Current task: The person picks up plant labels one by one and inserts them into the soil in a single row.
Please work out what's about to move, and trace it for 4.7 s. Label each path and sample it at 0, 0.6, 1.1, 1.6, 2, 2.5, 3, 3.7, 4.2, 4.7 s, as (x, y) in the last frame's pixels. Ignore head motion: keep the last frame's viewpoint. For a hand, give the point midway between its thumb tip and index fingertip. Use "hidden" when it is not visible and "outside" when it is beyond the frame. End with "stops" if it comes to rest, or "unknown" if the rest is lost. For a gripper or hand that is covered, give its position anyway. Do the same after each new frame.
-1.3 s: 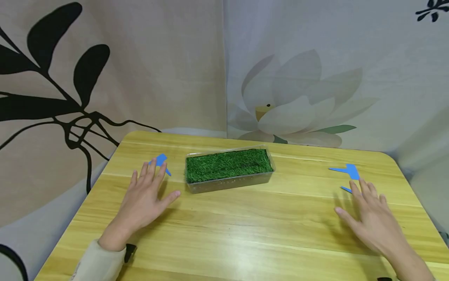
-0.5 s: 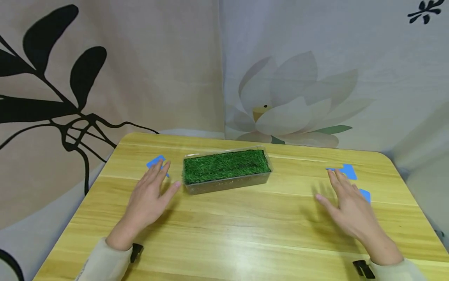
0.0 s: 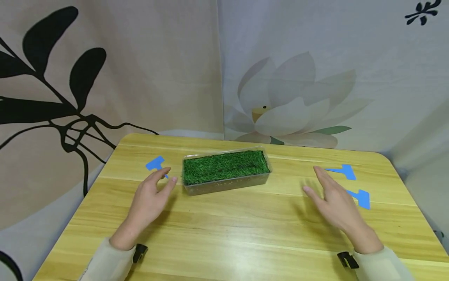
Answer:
clear planter box with green turf: (226, 170) (226, 170) (226, 170) (226, 170) (226, 169) (227, 170) (226, 170) (230, 173) (233, 176) (237, 178)
left hand: (171, 172) (175, 173) (179, 174) (182, 173) (183, 174) (183, 173) (183, 173) (187, 175) (190, 177) (193, 179)
right hand: (307, 176) (288, 168) (274, 162) (267, 162) (266, 163) (266, 163) (266, 164) (271, 168) (275, 173) (279, 177)

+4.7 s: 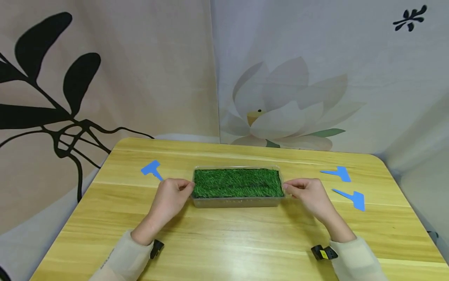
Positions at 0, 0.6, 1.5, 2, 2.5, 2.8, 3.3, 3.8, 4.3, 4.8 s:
clear planter box with green turf: (238, 186) (242, 191) (248, 198) stops
left hand: (192, 186) (196, 190) (200, 199) (200, 198) (201, 202) (201, 203) (197, 203) (201, 200) (199, 201) (199, 203)
right hand: (280, 184) (285, 191) (292, 201) (292, 200) (295, 204) (295, 204) (295, 205) (303, 198) (325, 180) (344, 177)

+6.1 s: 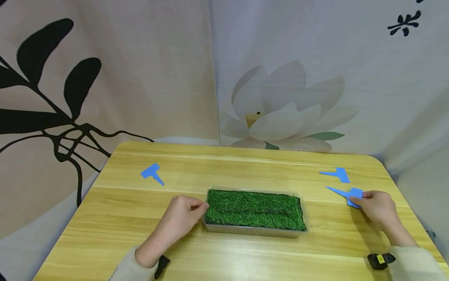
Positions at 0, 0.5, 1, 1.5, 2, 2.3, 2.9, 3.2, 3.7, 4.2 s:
blue T-shaped plant label: (351, 196) (354, 189) (360, 177) (356, 174) (346, 177) (334, 182) (318, 191) (309, 195) (301, 201) (298, 204)
right hand: (353, 200) (356, 190) (359, 182) (360, 178) (355, 180) (344, 183) (327, 192) (316, 196) (309, 201) (306, 204)

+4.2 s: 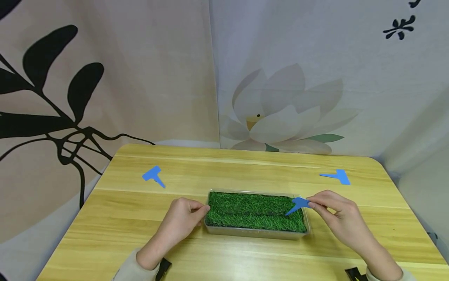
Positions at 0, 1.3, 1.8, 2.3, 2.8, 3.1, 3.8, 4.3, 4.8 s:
blue T-shaped plant label: (298, 205) (293, 208) stops
right hand: (306, 205) (296, 208) (293, 208) (293, 209) (289, 208) (292, 208) (306, 190) (322, 169) (330, 159)

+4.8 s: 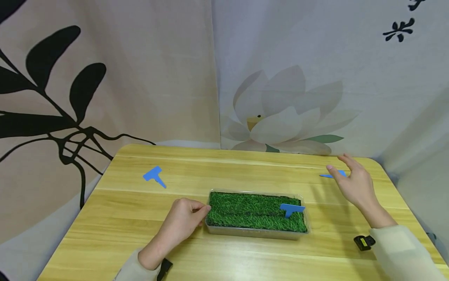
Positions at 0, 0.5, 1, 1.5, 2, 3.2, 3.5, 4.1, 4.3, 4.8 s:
blue T-shaped plant label: (339, 175) (339, 175) (339, 175) (338, 174) (338, 173) (341, 172) (340, 169) (339, 159) (338, 156) (333, 153)
right hand: (330, 160) (334, 163) (331, 177) (334, 181) (335, 179) (342, 171) (340, 168) (343, 157) (341, 154) (337, 152)

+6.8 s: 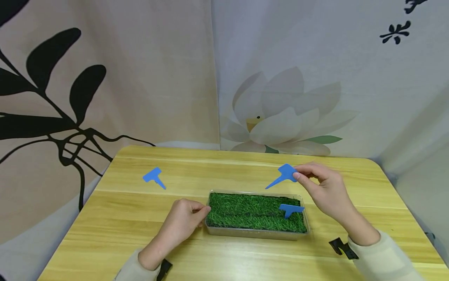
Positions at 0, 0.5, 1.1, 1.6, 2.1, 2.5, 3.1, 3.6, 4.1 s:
blue T-shaped plant label: (285, 175) (272, 184) (265, 194) (261, 199) (260, 201) (258, 204) stops
right hand: (291, 174) (277, 184) (267, 193) (264, 198) (262, 200) (258, 202) (256, 205) stops

